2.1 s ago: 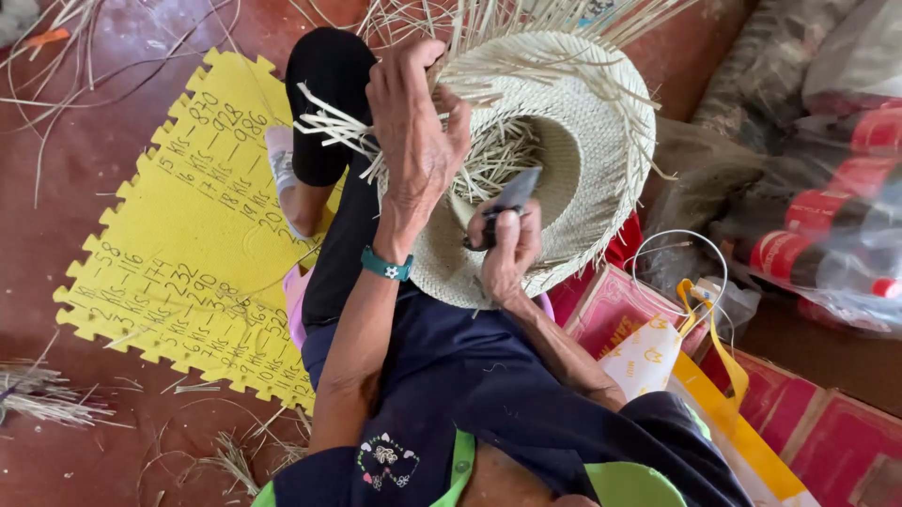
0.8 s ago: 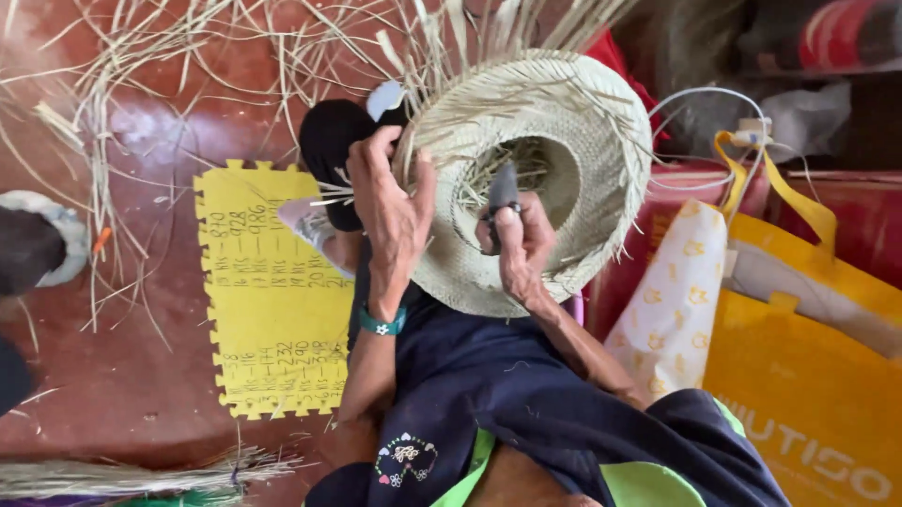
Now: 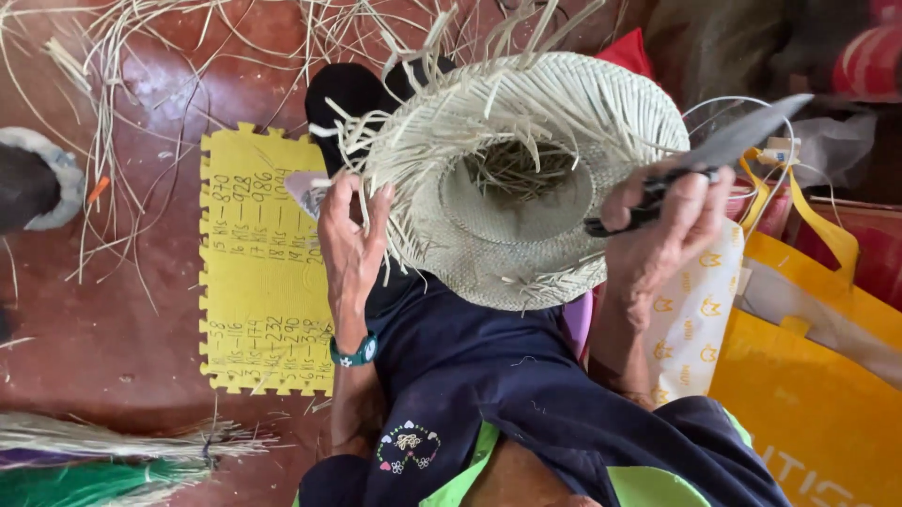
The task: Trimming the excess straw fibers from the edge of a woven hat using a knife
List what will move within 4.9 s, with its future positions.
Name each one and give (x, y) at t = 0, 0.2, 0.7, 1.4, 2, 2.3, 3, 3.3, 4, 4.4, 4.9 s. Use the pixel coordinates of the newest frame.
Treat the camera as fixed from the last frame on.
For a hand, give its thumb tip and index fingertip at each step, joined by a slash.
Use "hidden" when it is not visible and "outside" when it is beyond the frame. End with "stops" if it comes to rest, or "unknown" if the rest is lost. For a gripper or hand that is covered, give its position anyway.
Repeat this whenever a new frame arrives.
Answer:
woven straw hat: (524, 180) (518, 175) (514, 175) (504, 181) (487, 182) (497, 184) (486, 182) (500, 166) (493, 158) stops
black-handled knife: (693, 166) (717, 178) (720, 51) (685, 51) (630, 69) (618, 62) (624, 66) (652, 59) (536, 47) (513, 66) (523, 68)
left hand: (389, 185)/(371, 189) (383, 181)/(362, 178) (386, 183)/(369, 178) (450, 137)/(395, 70) (448, 158)/(440, 122) (478, 70)/(482, 22) (441, 83)/(443, 79) (432, 76)/(413, 53) (431, 76)/(420, 70) (433, 78)/(414, 70) (443, 81)/(423, 81)
right hand: (707, 172)/(669, 172) (718, 199)/(706, 175) (684, 53)/(692, 47) (623, 76)/(658, 65) (572, 83)/(613, 59) (563, 80)/(590, 71) (596, 92)/(614, 72) (672, 79)/(656, 4) (540, 80)/(539, 52) (521, 92)/(521, 70) (526, 90)/(525, 68)

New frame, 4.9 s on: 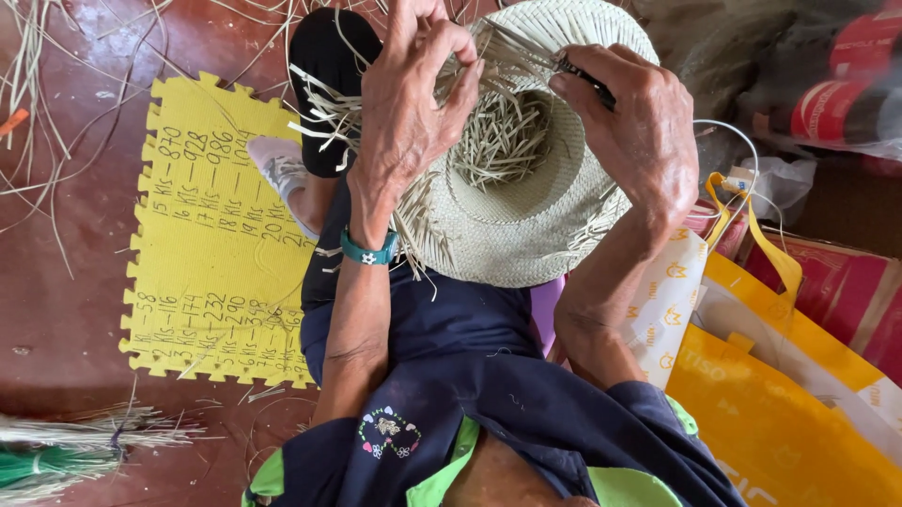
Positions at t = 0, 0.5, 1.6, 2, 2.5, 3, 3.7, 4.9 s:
black-handled knife: (561, 63) (543, 55) (551, 13) (564, 44) (572, 58) (555, 54) (546, 47) (584, 40)
left hand: (478, 61)/(463, 58) (478, 58)/(467, 65) (490, 60)/(461, 22) (469, 51)/(464, 33) (480, 42)/(466, 40) (469, 48)/(464, 43) (479, 45)/(472, 44) (458, 64)/(450, 52)
right hand: (560, 86)/(563, 64) (535, 82)/(538, 49) (556, 44)/outside (576, 76)/(577, 35) (590, 92)/(594, 46) (581, 89)/(571, 38) (574, 82)/(563, 30) (600, 80)/(608, 19)

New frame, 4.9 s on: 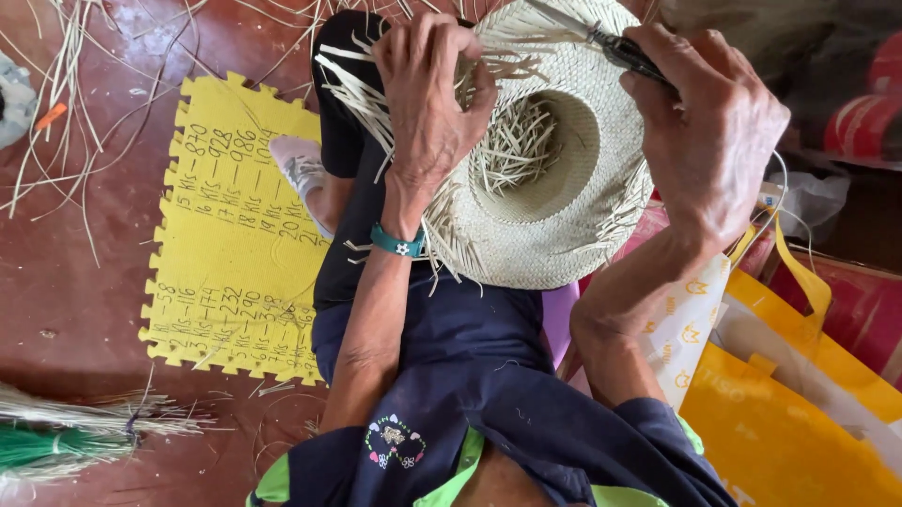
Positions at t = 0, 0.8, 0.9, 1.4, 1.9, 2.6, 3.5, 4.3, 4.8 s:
black-handled knife: (609, 44) (554, 53) (552, 53) (552, 49) (557, 41) (564, 48) (562, 50) (541, 46) (534, 43)
left hand: (480, 65)/(473, 53) (476, 51)/(470, 40) (477, 49)/(470, 41) (464, 77)/(462, 20) (477, 61)/outside (469, 67)/(462, 60) (485, 75)/(465, 73) (470, 60)/(451, 59) (453, 45)/(438, 37)
right hand: (624, 84)/(635, 23) (578, 88)/(576, 35) (578, 84)/(575, 37) (576, 83)/(568, 33) (582, 74)/(578, 18) (580, 73)/(590, 44) (575, 74)/(590, 45) (558, 83)/(556, 32) (558, 75)/(544, 29)

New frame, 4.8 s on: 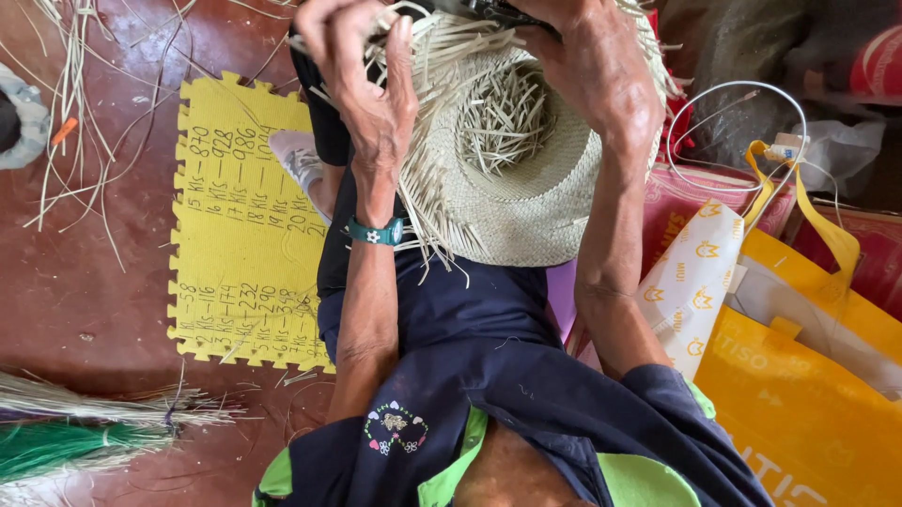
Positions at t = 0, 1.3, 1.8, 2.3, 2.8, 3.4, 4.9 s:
black-handled knife: (499, 10) (507, 14) (509, 11) (508, 18) (526, 31) (519, 31) (432, 52)
left hand: (408, 22)/(392, 15) (393, 11)/outside (566, 103)/(523, 28) (434, 54)/(422, 48) (432, 60)/(425, 63) (424, 65)/(413, 68) (575, 200)/(576, 181)
right hand: (529, 42)/outside (531, 43)/(519, 6) (536, 54)/(510, 2) (529, 44)/(518, 11) (563, 61)/(552, 4) (545, 55)/(539, 9) (468, 46)/(453, 37)

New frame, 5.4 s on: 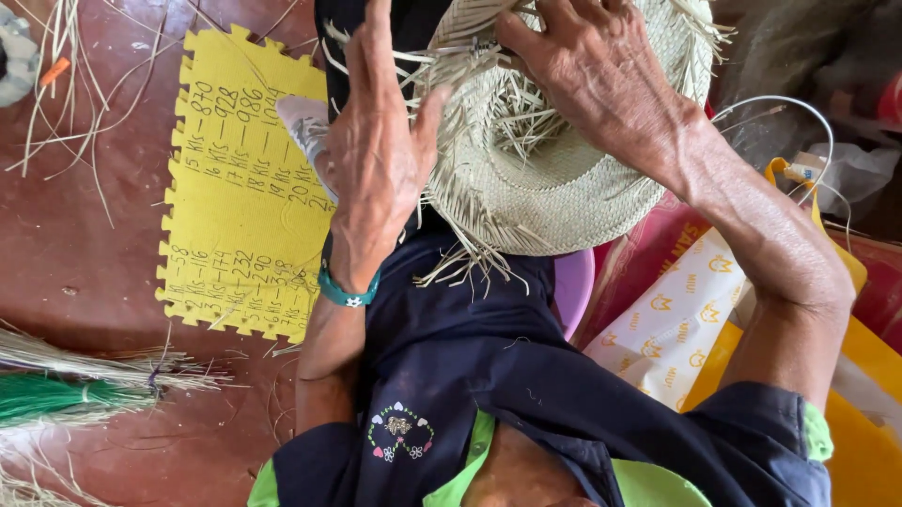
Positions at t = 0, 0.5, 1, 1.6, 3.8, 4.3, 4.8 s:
woven straw hat: (567, 110) (566, 110) (568, 111) (559, 107) (544, 115) (543, 113) (551, 114)
black-handled knife: (499, 54) (578, 96) (507, 142) (611, 77) (505, 37) (518, 40) (527, 42)
left hand: (435, 88)/outside (445, 106)/(406, 41) (432, 109)/(424, 63) (425, 115)/(438, 83) (448, 116)/(454, 87) (446, 98)/(445, 98) (622, 179)/(636, 168)
right hand: (517, 50)/(513, 21) (541, 122)/(556, 90) (465, 151)/(486, 121) (574, 87)/(599, 70) (540, 31)/(536, 18) unknown

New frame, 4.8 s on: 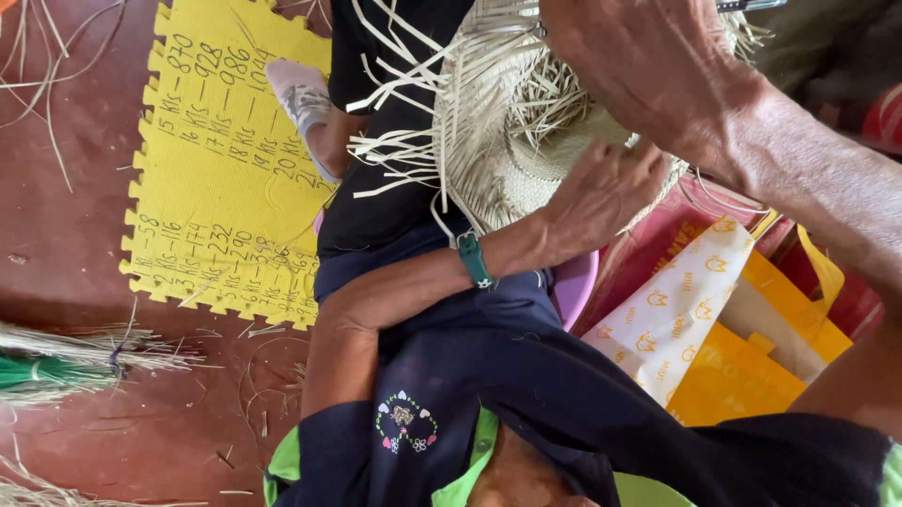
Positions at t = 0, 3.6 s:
left hand: (631, 180)/(646, 170) (421, 95)/(426, 88)

